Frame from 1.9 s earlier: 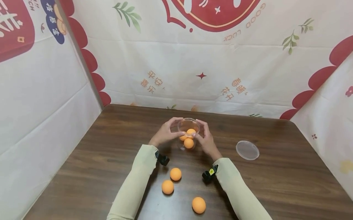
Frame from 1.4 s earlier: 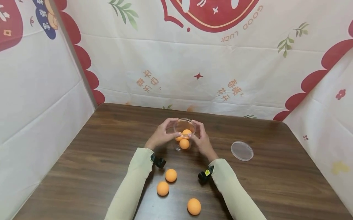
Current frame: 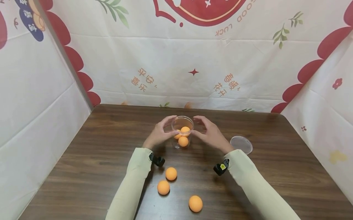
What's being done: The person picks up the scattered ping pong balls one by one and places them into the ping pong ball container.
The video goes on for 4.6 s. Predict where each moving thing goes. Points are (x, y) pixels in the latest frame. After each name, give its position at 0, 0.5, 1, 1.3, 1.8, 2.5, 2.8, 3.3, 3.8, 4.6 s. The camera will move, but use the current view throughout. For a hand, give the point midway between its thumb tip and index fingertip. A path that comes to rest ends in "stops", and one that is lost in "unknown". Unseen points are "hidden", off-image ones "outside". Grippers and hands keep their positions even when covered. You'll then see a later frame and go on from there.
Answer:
orange ping pong ball: (195, 204) (195, 204) (195, 204) (195, 204) (195, 204) (196, 204) (196, 205) (196, 202) (198, 191) (201, 169)
right hand: (198, 125) (202, 136) (199, 155) (197, 171) (195, 194) (197, 209) (198, 211) (198, 209) (199, 194) (202, 171)

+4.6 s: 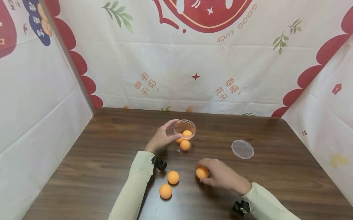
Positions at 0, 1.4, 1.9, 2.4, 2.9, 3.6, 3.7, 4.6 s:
orange ping pong ball: (202, 173) (205, 146) (204, 137) (199, 129) (193, 128) (189, 128) (189, 128) (180, 139)
right hand: (204, 175) (206, 147) (205, 138) (201, 131) (196, 129) (191, 129) stops

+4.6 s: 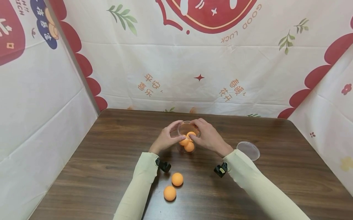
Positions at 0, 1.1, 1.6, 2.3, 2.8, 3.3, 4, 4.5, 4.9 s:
orange ping pong ball: (177, 179) (177, 179) (177, 179) (177, 179) (177, 179) (177, 179) (178, 180) (181, 178) (185, 175)
right hand: (195, 131) (201, 135) (204, 147) (192, 162) (183, 174) (179, 181) (179, 185) (182, 183) (185, 179)

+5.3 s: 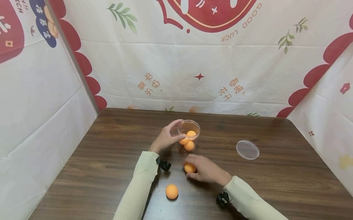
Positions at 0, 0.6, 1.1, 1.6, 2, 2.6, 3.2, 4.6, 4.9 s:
orange ping pong ball: (190, 167) (200, 150) (205, 144) (206, 135) (205, 129) (195, 129) (193, 129) (192, 136) (192, 136)
right hand: (190, 170) (200, 151) (204, 145) (206, 136) (205, 130) (196, 129) (194, 130) (194, 134) (193, 142)

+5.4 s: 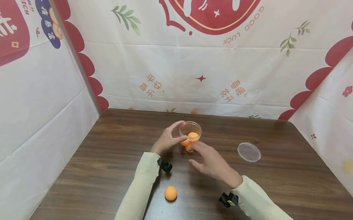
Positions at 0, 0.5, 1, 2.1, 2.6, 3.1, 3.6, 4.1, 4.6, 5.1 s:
orange ping pong ball: (170, 193) (170, 193) (170, 193) (175, 188) (183, 176) (189, 167) (196, 157) (202, 145) (204, 135) (198, 129)
right hand: (194, 157) (186, 174) (176, 191) (178, 191) (185, 178) (190, 167) (197, 156) (204, 146) (206, 135) (200, 129)

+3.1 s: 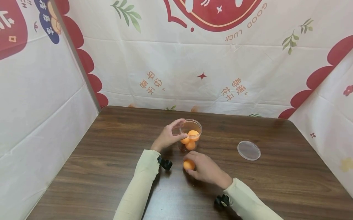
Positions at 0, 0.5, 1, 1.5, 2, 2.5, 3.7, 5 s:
orange ping pong ball: (189, 165) (196, 156) (203, 143) (205, 133) (199, 127) (194, 127) (187, 128) (187, 128)
right hand: (190, 165) (198, 154) (204, 144) (206, 133) (201, 127) (196, 127) (194, 127) (211, 125)

